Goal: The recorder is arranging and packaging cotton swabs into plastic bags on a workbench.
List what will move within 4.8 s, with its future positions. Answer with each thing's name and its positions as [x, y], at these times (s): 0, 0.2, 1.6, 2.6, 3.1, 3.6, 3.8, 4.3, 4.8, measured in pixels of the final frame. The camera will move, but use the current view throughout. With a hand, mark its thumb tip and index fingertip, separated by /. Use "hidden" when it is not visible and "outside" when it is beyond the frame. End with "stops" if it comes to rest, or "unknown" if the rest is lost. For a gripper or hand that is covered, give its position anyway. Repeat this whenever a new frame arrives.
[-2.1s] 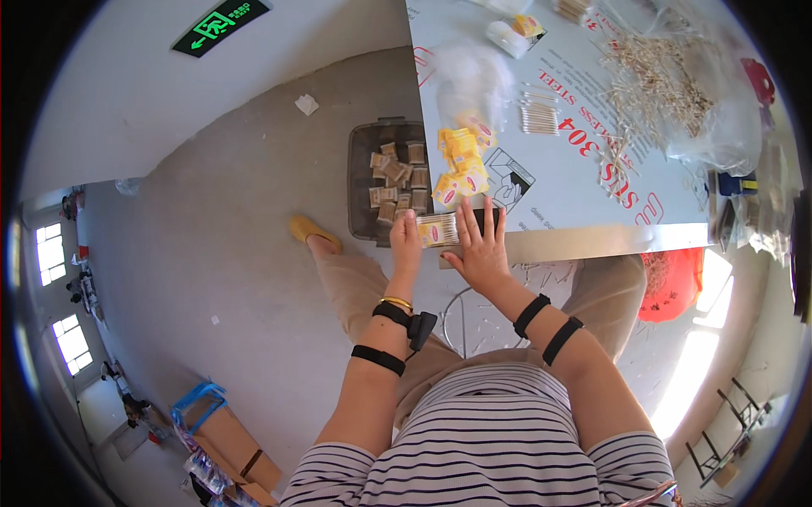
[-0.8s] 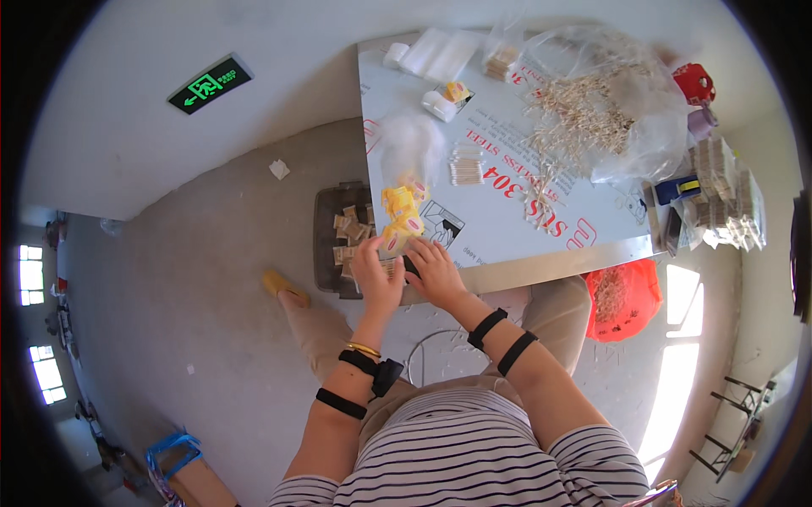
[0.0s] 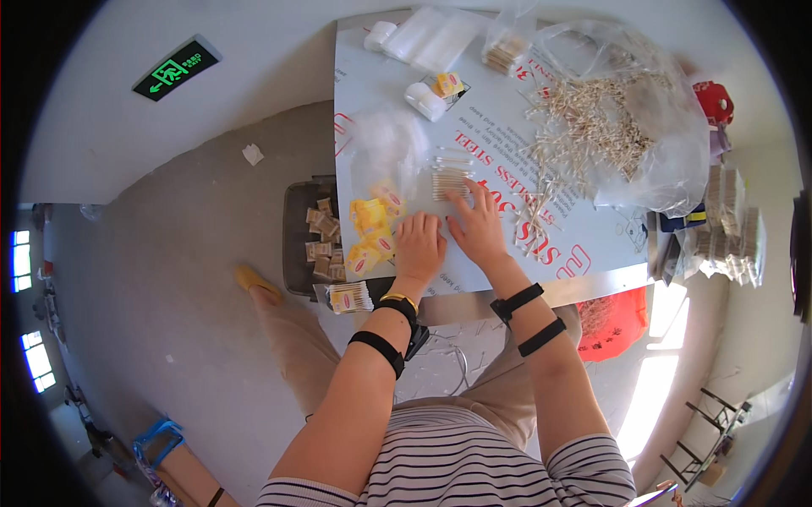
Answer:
right hand: [455, 219]/[451, 192] [454, 218]/[449, 194] [458, 180]/[459, 176] [457, 184]/[456, 178] [460, 180]/[456, 174] [462, 173]/[457, 169] [462, 174]/[456, 169] [459, 178]/[453, 176] [450, 197]/[450, 168]

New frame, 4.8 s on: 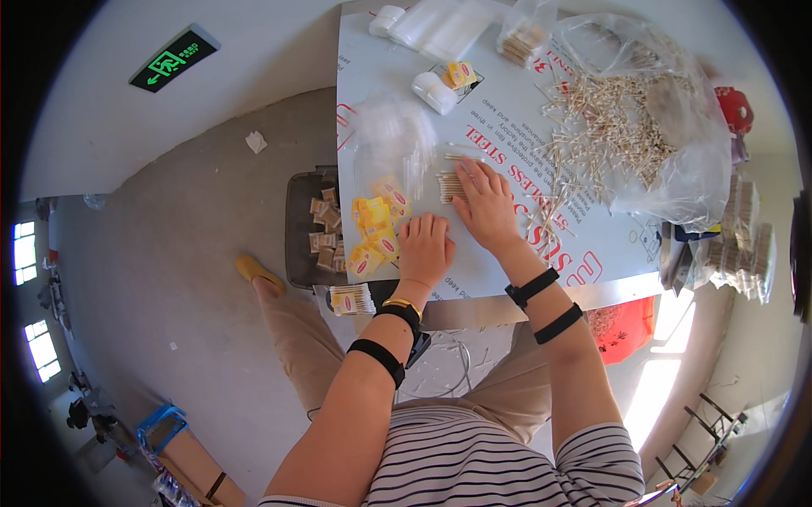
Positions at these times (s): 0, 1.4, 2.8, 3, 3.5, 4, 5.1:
row of wooden cotton swabs: [453, 186] [461, 200] [449, 250] [448, 250] [452, 251] [420, 275] [383, 291]
left hand: [445, 237]/[444, 229] [464, 212]/[456, 181] unknown
right hand: [459, 196]/[461, 166] [509, 216]/[508, 194] [447, 271]/[462, 231] [445, 271]/[461, 229] [444, 269]/[461, 228] [414, 294]/[423, 254] [383, 312]/[395, 270]

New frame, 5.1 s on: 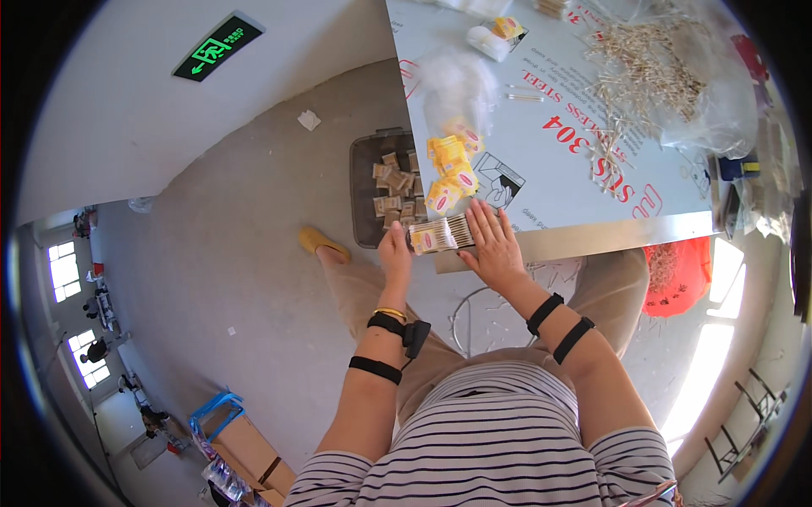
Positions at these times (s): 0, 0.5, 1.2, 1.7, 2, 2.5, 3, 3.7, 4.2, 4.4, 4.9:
clear swab bag with yellow label: [429, 237] [431, 237] [429, 237] [434, 237] [432, 238] [430, 237] [421, 237] [369, 251] [361, 381] [386, 454] outside
left hand: [395, 221]/[409, 238] [407, 220]/[416, 235] [391, 226]/[405, 229] [412, 224]/[421, 240] [405, 228]/[420, 237] [423, 230]/[410, 227] [425, 229]/[419, 226] [367, 240]/[367, 233] [361, 324]/[372, 286] [378, 370]/[391, 328] [405, 422]/[419, 383]
right hand: [460, 253]/[470, 209] [441, 259]/[456, 215] [462, 239]/[459, 208] [444, 259]/[459, 212] [444, 259]/[453, 212] [449, 245]/[453, 213] [453, 246]/[441, 231] [445, 234]/[432, 227] [426, 358]/[406, 332] [454, 413]/[437, 407] [479, 461]/[466, 481]

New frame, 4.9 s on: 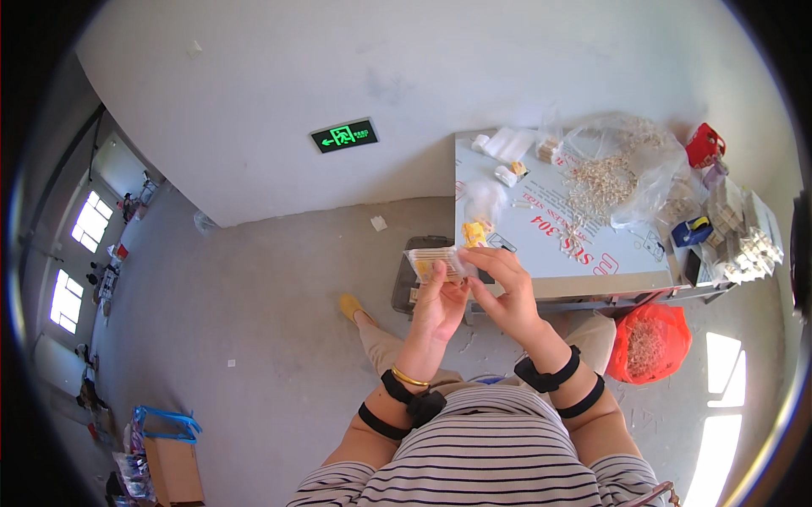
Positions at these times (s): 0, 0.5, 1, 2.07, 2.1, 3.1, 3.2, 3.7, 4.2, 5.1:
clear swab bag with yellow label: [436, 264] [441, 267] [453, 271] [518, 286] [518, 286] [519, 291] [519, 290] [521, 280] [520, 271] [514, 269]
left hand: [433, 264]/[444, 251] [434, 268]/[454, 252] [429, 275]/[453, 252] [512, 280]/[514, 277] [513, 279]/[514, 277] [516, 291]/[509, 292] [515, 289]/[509, 290] [514, 277]/[513, 276] [512, 269]/[511, 268] [519, 279]/[490, 224]
right hand: [472, 282]/[466, 254] [474, 292]/[474, 277] [483, 301]/[486, 295] [529, 280]/[528, 276] [529, 280]/[528, 276] [525, 291]/[531, 293] [525, 290]/[531, 292] [528, 274]/[532, 274] [531, 270]/[534, 266] [531, 299]/[532, 271]

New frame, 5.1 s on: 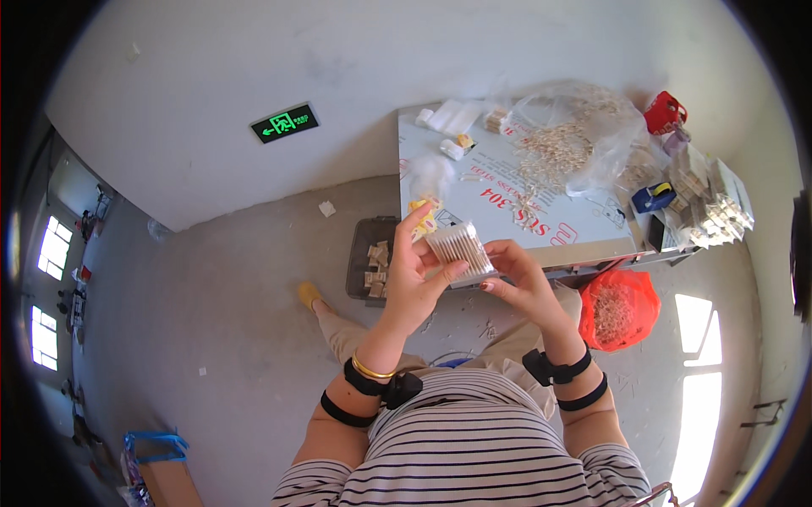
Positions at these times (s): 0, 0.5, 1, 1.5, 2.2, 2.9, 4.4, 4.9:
clear swab bag with yellow label: [461, 253] [479, 287] [482, 307] [467, 303] [467, 299] [462, 303] [460, 255] [473, 254]
left hand: [466, 265]/[430, 207] [488, 302]/[492, 273] unknown
right hand: [482, 284]/[481, 253] [483, 292]/[480, 274] [487, 299]/[478, 281] [481, 298]/[477, 278] [476, 292]/[470, 274] [469, 294]/[458, 276] [466, 271]/[467, 270] [462, 283]/[467, 277]

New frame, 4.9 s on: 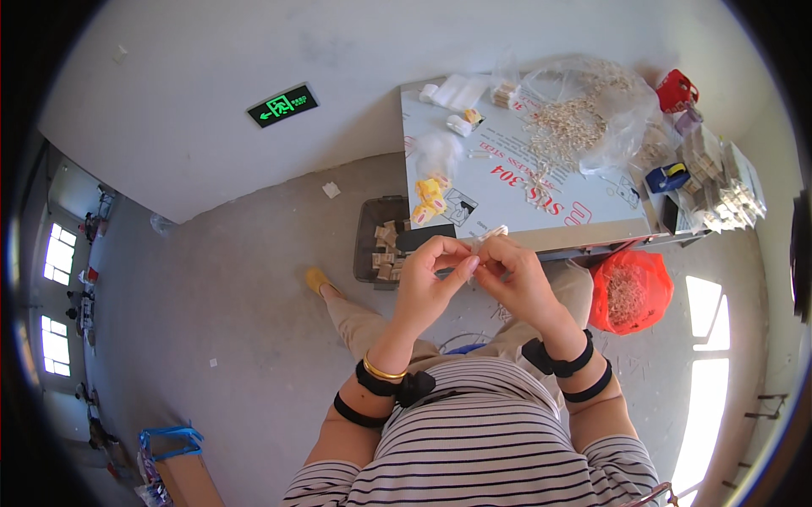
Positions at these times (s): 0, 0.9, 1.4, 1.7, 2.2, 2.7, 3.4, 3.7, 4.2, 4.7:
clear swab bag with yellow label: [488, 241] [490, 233] [521, 273] [516, 274] [506, 272] [488, 254] [472, 244] [469, 246] [446, 242] [447, 251]
left hand: [472, 260]/[467, 254] [473, 259]/[442, 207] [516, 296]/[489, 289] [500, 298]/[500, 294] [493, 289]/[497, 283] [479, 268]/[463, 256] [452, 247]/[436, 241] [449, 248]/[433, 242] [408, 236]/[412, 231] [400, 241]/[423, 224]
right hand: [476, 272]/[482, 265] [519, 249]/[525, 245] [511, 260]/[506, 257] [516, 265]/[513, 258] [512, 265]/[513, 256] [505, 257]/[508, 252] [498, 258]/[498, 253] [497, 252]/[497, 248] [492, 257]/[494, 258] [489, 285]/[500, 279]

